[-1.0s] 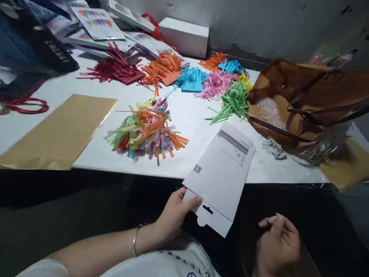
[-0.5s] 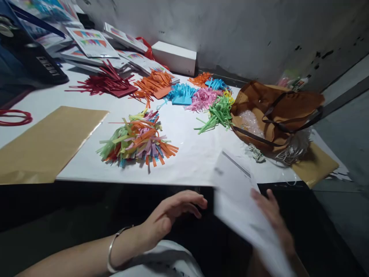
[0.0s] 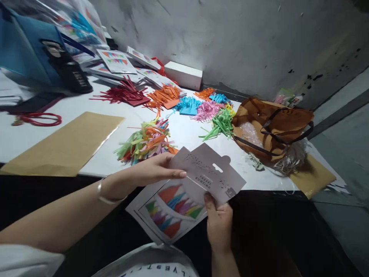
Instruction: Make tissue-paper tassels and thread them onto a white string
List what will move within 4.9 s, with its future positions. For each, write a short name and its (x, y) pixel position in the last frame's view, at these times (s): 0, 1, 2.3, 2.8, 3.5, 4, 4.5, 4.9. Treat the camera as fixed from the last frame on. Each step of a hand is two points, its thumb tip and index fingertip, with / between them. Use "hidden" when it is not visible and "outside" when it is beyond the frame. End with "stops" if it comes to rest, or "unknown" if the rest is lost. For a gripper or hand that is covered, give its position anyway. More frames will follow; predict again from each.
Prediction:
white cardboard packaging box: (184, 196) (177, 199) (206, 175) (162, 209) (172, 216) (182, 213) (188, 205) (190, 212)
right hand: (209, 196)/(208, 192) (208, 187)/(204, 182) (208, 194)/(198, 186) (203, 202)/(211, 182) (194, 207)/(185, 209) (213, 213)/(207, 203) (197, 210)/(194, 209) (206, 207)/(209, 203)

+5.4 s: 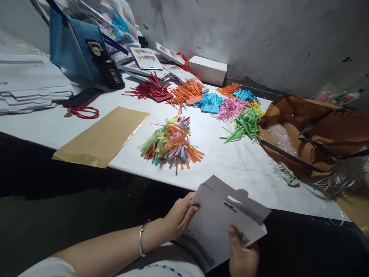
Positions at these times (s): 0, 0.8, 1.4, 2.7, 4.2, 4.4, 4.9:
white cardboard packaging box: (222, 225) (236, 216) (217, 217) (225, 223) (217, 222) (212, 222) (211, 219)
left hand: (196, 207)/(205, 200) (201, 212)/(207, 191) (202, 195)/(205, 174) (200, 207)/(210, 186) (199, 202)/(202, 179) (193, 195)/(196, 174) (192, 195)/(194, 175)
right hand: (231, 225)/(234, 217) (218, 239)/(221, 229) (219, 228)/(217, 225) (253, 236)/(262, 223) (227, 225)/(225, 221) (249, 241)/(254, 230) (248, 235)/(249, 238)

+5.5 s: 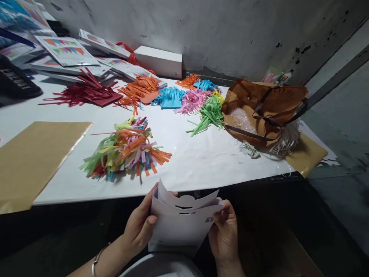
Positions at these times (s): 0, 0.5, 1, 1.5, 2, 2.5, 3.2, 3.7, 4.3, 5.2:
white cardboard packaging box: (180, 225) (183, 219) (183, 216) (182, 214) (189, 217) (178, 229) (171, 236) (168, 233) (184, 218) (181, 218)
left hand: (154, 216)/(157, 186) (161, 203)/(161, 181) (162, 197)/(161, 177) (161, 195)/(156, 173) (165, 200)/(169, 181) (168, 213)/(170, 191) (169, 211)/(168, 215) (170, 204)/(173, 195) (158, 203)/(152, 195) (155, 205)/(148, 200)
right hand: (217, 213)/(219, 214) (216, 208)/(222, 199) (214, 205)/(219, 201) (214, 209)/(218, 215) (222, 206)/(232, 197) (176, 203)/(172, 211) (172, 206)/(170, 213) (176, 199)/(174, 193) (217, 216)/(222, 218) (217, 210)/(223, 213)

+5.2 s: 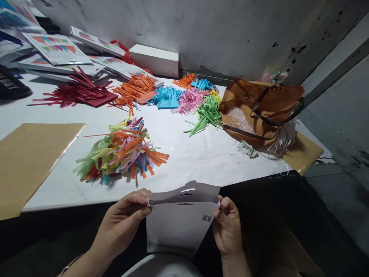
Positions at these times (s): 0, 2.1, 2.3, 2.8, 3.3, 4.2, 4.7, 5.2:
white cardboard packaging box: (179, 221) (183, 222) (181, 221) (178, 221) (181, 217) (180, 223) (173, 224) (170, 228)
left hand: (152, 209)/(145, 204) (156, 198)/(159, 206) (155, 192)/(154, 201) (155, 199)/(162, 201) unknown
right hand: (216, 212)/(222, 215) (218, 208)/(225, 206) (214, 206)/(222, 200) (211, 201)/(211, 201) (207, 203)/(203, 204) (211, 202)/(214, 194) (215, 206)/(205, 214) (196, 197)/(188, 185)

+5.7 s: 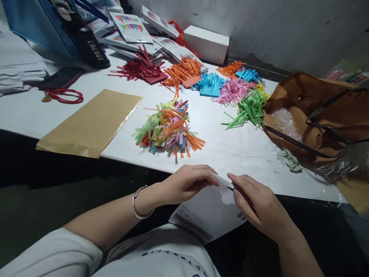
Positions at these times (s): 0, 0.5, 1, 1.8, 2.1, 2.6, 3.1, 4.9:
left hand: (213, 183)/(221, 189) (212, 181)/(220, 184) (213, 180)/(222, 183) (212, 179)/(221, 182) (214, 179)/(223, 183) (213, 181)/(222, 184) (212, 181)/(223, 185) (207, 185)/(210, 194)
right hand: (237, 191)/(225, 176) (228, 189)/(225, 173) (230, 185)/(225, 178) (229, 184)/(223, 174) (231, 184)/(224, 175) (231, 185)/(224, 180) (232, 184)/(226, 181) (244, 210)/(234, 206)

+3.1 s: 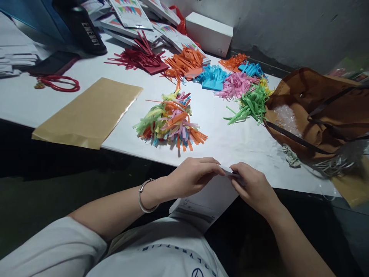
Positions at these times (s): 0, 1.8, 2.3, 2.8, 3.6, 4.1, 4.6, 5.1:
white cardboard packaging box: (205, 200) (205, 206) (169, 199) outside (42, 231) (40, 233) (40, 235) (50, 230)
tan sheet of clear round stickers: (90, 114) (90, 114) (90, 114) (90, 114) (97, 136) (99, 140) (103, 141) (103, 141)
left hand: (216, 174)/(226, 178) (212, 177)/(213, 186) (174, 191)/(181, 193) outside (91, 159)/(97, 179) (97, 165)/(104, 185) (102, 166)/(106, 187) (105, 165)/(109, 190)
right hand: (234, 177)/(228, 174) (246, 201)/(237, 198) unknown

